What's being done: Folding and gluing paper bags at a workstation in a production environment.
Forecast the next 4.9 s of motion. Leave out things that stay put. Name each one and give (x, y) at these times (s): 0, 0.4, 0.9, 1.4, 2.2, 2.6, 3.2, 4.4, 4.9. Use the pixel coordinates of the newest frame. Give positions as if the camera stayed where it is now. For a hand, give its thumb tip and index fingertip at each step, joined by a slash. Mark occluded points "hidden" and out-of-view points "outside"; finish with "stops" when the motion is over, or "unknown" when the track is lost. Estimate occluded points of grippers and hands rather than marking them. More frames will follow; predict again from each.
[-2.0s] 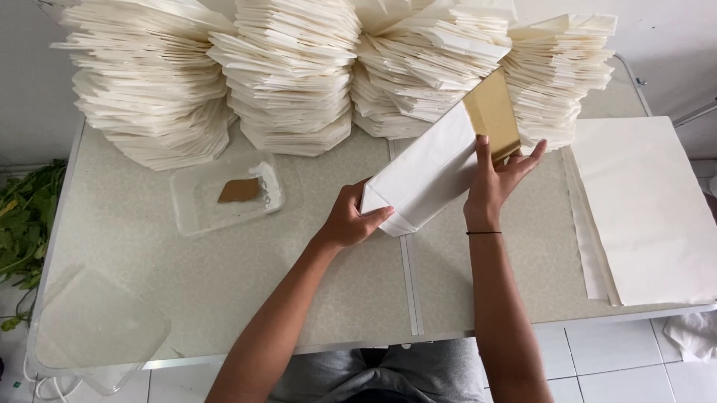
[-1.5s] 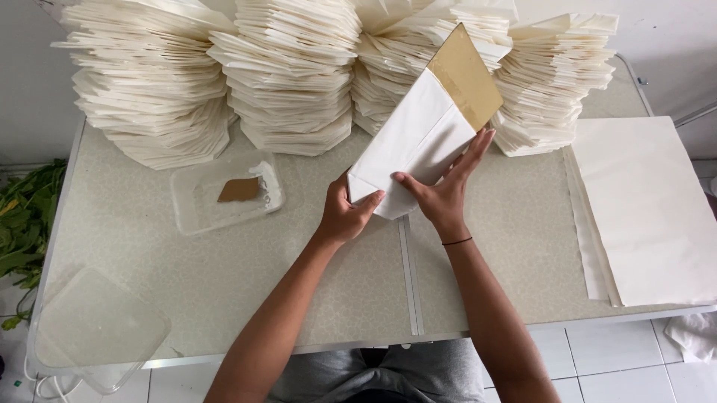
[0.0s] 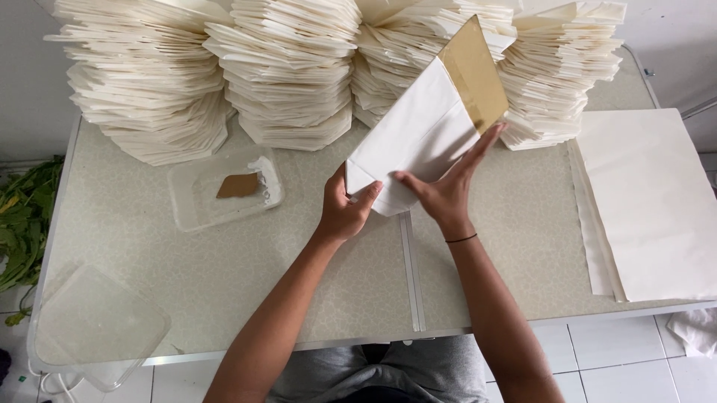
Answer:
white paper bag: (412, 137) (412, 137) (417, 162) (417, 156) (402, 116) (410, 120) (412, 124) (419, 169) (399, 120)
brown cardboard bag template: (474, 74) (474, 75) (488, 111) (492, 106) (455, 49) (450, 46) (447, 45) (478, 104) (425, 37)
left hand: (381, 184)/(377, 167) (379, 183)/(372, 159) (392, 195)/(391, 171) (388, 191)/(386, 167) (375, 175)/(364, 154) (370, 172)/(366, 163) (382, 179)/(372, 163) (399, 211)/(397, 181) (380, 180)/(366, 158)
right hand: (393, 174)/(505, 123) (390, 176)/(502, 123) (463, 131)/(551, 133) (468, 129)/(555, 134) (382, 173)/(481, 130) (395, 170)/(494, 128) (391, 173)/(494, 130) (471, 132)/(546, 139) (386, 176)/(487, 125)

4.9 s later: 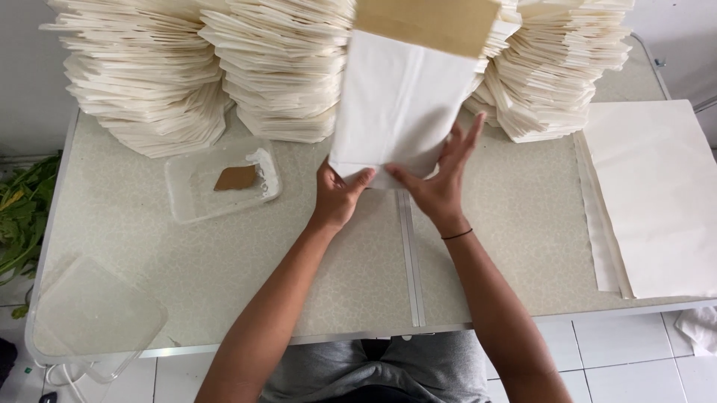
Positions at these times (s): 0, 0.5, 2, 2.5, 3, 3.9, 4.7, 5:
white paper bag: (399, 110) (365, 100) (421, 115) (432, 114) (553, 114) (390, 82) (412, 117) (414, 117)
brown cardboard bag template: (426, 22) (338, 22) (329, 111) (338, 113) (379, 113) (399, 227) stops
left hand: (379, 172)/(365, 149) (360, 161)/(345, 141) (318, 142)/(314, 137) (316, 141)/(314, 138) (299, 135)/(299, 137) (388, 190)/(378, 167) (384, 177)/(371, 152) (381, 173)/(367, 148)
right hand: (386, 168)/(490, 115) (383, 168)/(431, 116) (483, 130)/(523, 101) (491, 127)/(527, 100) (598, 140)/(630, 130) (398, 164)/(419, 131) (380, 176)/(400, 131) (380, 177)/(401, 130)

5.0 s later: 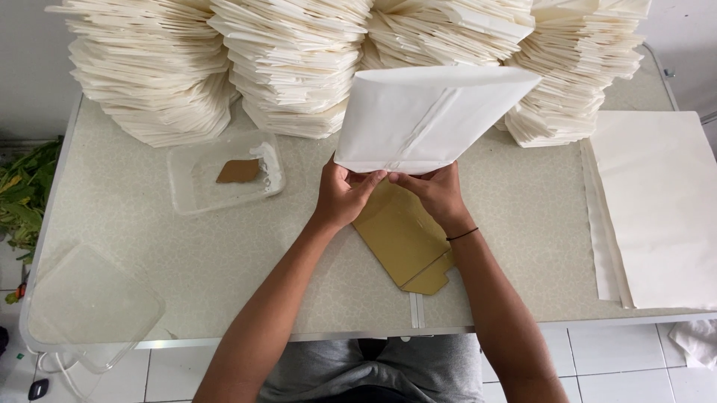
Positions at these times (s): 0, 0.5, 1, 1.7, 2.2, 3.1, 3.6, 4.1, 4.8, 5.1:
white paper bag: (422, 118) (420, 104) (414, 101) (411, 101) (413, 89) (402, 101) (420, 101) (414, 93) (400, 116) (392, 99)
right hand: (385, 177)/(408, 130) (391, 178)/(409, 145) (394, 183)/(409, 153) (399, 175)/(421, 136) (401, 168)/(423, 130) (405, 166)/(429, 126) (395, 183)/(413, 153) (408, 167)/(433, 127) (399, 171)/(423, 137) (395, 174)/(419, 140)

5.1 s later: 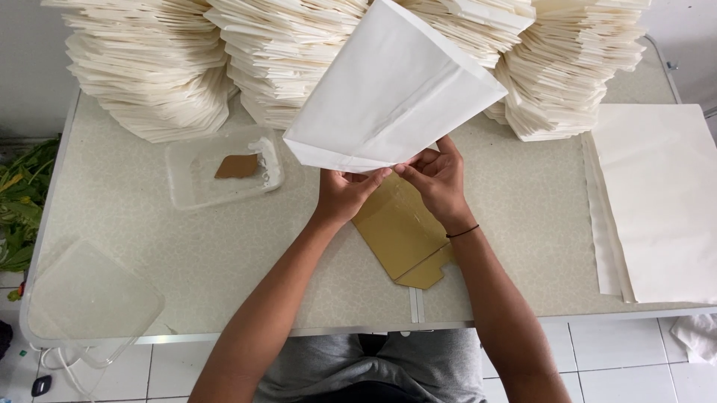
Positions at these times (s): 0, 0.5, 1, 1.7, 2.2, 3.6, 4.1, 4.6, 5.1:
white paper bag: (391, 92) (406, 103) (401, 91) (405, 90) (401, 88) (412, 92) (416, 90) (403, 84) (397, 90)
left hand: (392, 173)/(377, 142) (390, 177)/(375, 145) (385, 173)/(368, 142) (388, 175)/(369, 146) (386, 177)/(374, 157) (387, 172)/(370, 154) (383, 171)/(362, 146) (383, 165)/(365, 148) (390, 168)/(378, 153)
right hand: (394, 168)/(419, 134) (392, 177)/(414, 145) (404, 159)/(428, 124) (388, 175)/(413, 133) (404, 161)/(422, 127) (446, 141)/(462, 127) (483, 130)/(505, 105) (396, 170)/(429, 118) (385, 170)/(411, 126)

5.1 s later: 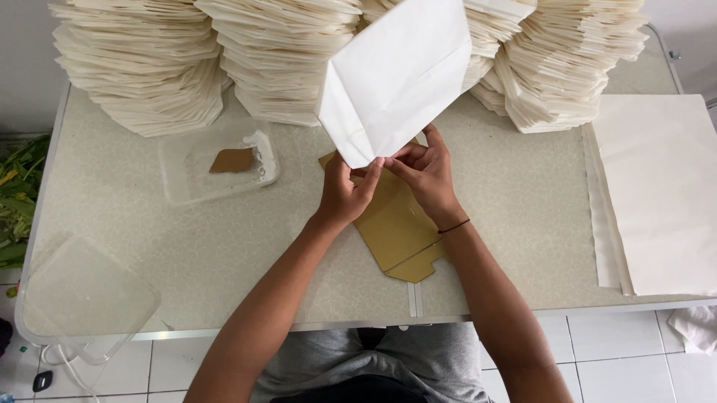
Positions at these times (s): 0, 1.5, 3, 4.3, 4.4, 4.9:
white paper bag: (394, 81) (409, 74) (399, 81) (389, 150) (395, 167) (434, 128)
left hand: (388, 161)/(375, 146) (370, 153)/(353, 139) (383, 162)/(370, 150) (333, 128)/(328, 119) (340, 131)/(337, 121) (346, 132)/(322, 122)
right hand: (382, 163)/(409, 119) (493, 119)/(509, 99) (418, 140)/(433, 114) (503, 118)/(485, 97) (483, 122)/(471, 101) (488, 131)/(528, 105)

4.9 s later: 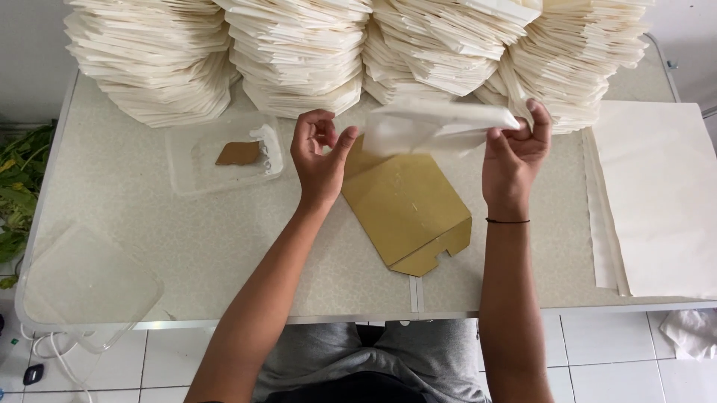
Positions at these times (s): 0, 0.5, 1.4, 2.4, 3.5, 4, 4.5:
white paper bag: (439, 127) (414, 129) (428, 67) (419, 67) (397, 70) (397, 71) (388, 81)
left hand: (354, 127)/(331, 116) (383, 153)/(364, 107) (386, 155)/(376, 141) (391, 150)/(372, 129) (391, 162)/(377, 139) (394, 160)/(378, 136) (398, 168)/(386, 137)
right hand: (493, 131)/(532, 106) (459, 157)/(483, 137) (414, 149)/(448, 106) (407, 153)/(441, 112) (402, 157)/(440, 108) (426, 141)/(459, 102) (409, 156)/(443, 106)

